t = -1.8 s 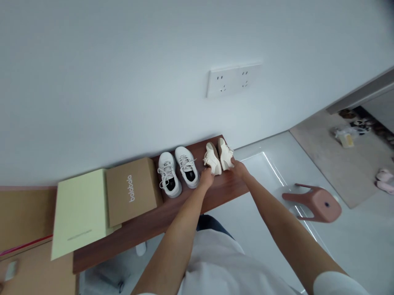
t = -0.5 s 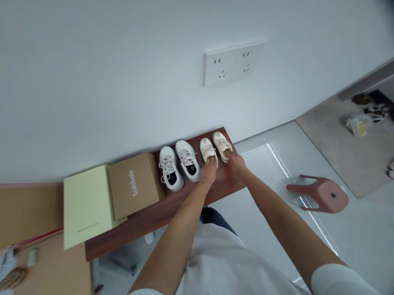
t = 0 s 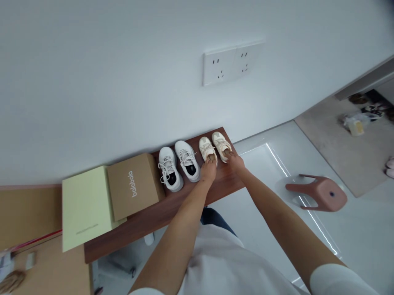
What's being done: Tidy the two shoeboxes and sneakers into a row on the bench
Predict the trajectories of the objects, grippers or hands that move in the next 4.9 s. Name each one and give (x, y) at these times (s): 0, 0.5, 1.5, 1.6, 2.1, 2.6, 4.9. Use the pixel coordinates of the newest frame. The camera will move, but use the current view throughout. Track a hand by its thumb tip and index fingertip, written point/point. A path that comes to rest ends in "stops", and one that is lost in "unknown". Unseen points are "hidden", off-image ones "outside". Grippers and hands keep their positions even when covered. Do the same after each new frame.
small cream sneaker: (207, 151) (207, 153) (212, 150) (212, 151) (213, 158) (215, 161) (215, 161)
small cream sneaker: (222, 147) (222, 148) (225, 147) (227, 148) (228, 151) stops
brown balabala shoebox: (134, 186) (134, 186) (134, 186) (134, 186) (134, 186) (134, 186) (143, 193)
left hand: (215, 167)/(215, 164) (215, 175)/(215, 164) (214, 159)/(214, 158) (214, 160)/(214, 158) (218, 170)/(218, 168) (214, 179)/(210, 171) (134, 232)/(126, 213)
right hand: (228, 160)/(224, 157) (226, 161)/(227, 156) (230, 157)/(234, 154) (233, 155)/(237, 153) (235, 158)/(232, 159) (239, 165)/(242, 164) (160, 197)/(158, 198)

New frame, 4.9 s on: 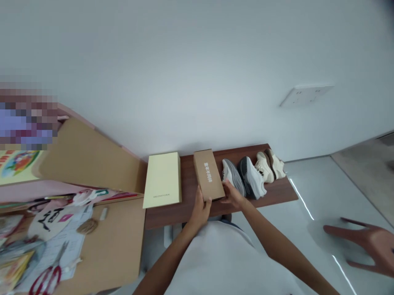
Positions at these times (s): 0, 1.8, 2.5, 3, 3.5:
left hand: (209, 200)/(201, 185) (138, 207)/(141, 202) (159, 214)/(157, 203) (149, 207)/(151, 204) (150, 201)/(152, 197)
right hand: (223, 181)/(216, 184) (177, 201)/(176, 200) (181, 198)/(182, 196) (174, 200)/(177, 193) (175, 193)/(177, 186)

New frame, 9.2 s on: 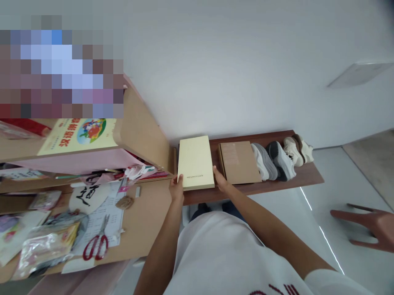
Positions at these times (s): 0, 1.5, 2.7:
left hand: (181, 175)/(179, 176) (186, 173)/(180, 170) (223, 166)/(221, 164)
right hand: (214, 166)/(207, 168) (214, 171)/(216, 164) (249, 161)/(252, 154)

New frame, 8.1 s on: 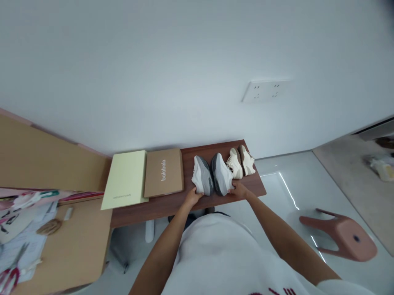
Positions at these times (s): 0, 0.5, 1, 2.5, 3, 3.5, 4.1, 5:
small cream sneaker: (235, 163) (235, 163) (235, 163) (234, 163) (233, 162) (227, 155) (225, 155) (226, 158)
small cream sneaker: (247, 161) (247, 161) (247, 161) (246, 160) (245, 159) (242, 153) (239, 154) (239, 156)
white sneaker with gray sole: (203, 175) (198, 171) (195, 166) stops
white sneaker with gray sole: (222, 175) (217, 171) (215, 163) (210, 163) stops
left hand: (202, 195)/(201, 190) (199, 189)/(197, 182) (200, 187)/(200, 182) (232, 178)/(231, 170) (234, 177)/(233, 174) (232, 169)/(232, 162) (231, 169)/(231, 166) (216, 181)/(218, 182)
right hand: (229, 191)/(231, 191) (224, 186)/(223, 183) (217, 181)/(217, 179) (252, 170)/(253, 165) (248, 171)/(248, 169) (243, 167)/(242, 164) (239, 168)/(238, 165) (239, 181)/(236, 179)

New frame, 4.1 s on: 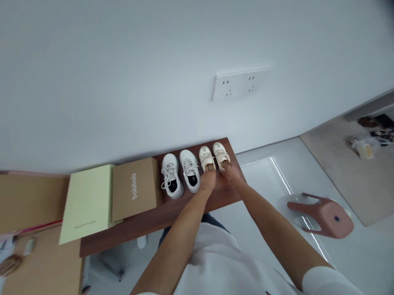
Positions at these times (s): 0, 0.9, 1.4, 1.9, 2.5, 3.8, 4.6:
small cream sneaker: (207, 159) (207, 163) (207, 163) (207, 163) (211, 160) (215, 169) (215, 169)
small cream sneaker: (222, 156) (221, 159) (221, 159) (224, 158) (227, 156) (231, 164) (231, 164)
white sneaker with gray sole: (172, 175) (172, 175) (172, 175) (172, 175) (172, 175) (172, 175) (183, 188)
white sneaker with gray sole: (190, 170) (190, 170) (190, 170) (190, 170) (190, 170) (190, 170) (202, 178)
left hand: (213, 175)/(214, 171) (195, 193)/(198, 193) (172, 215)/(175, 213) (212, 192)/(208, 180) (213, 172)/(213, 171) unknown
right hand: (222, 172)/(221, 168) (222, 189)/(219, 186) (214, 198)/(213, 192) unknown

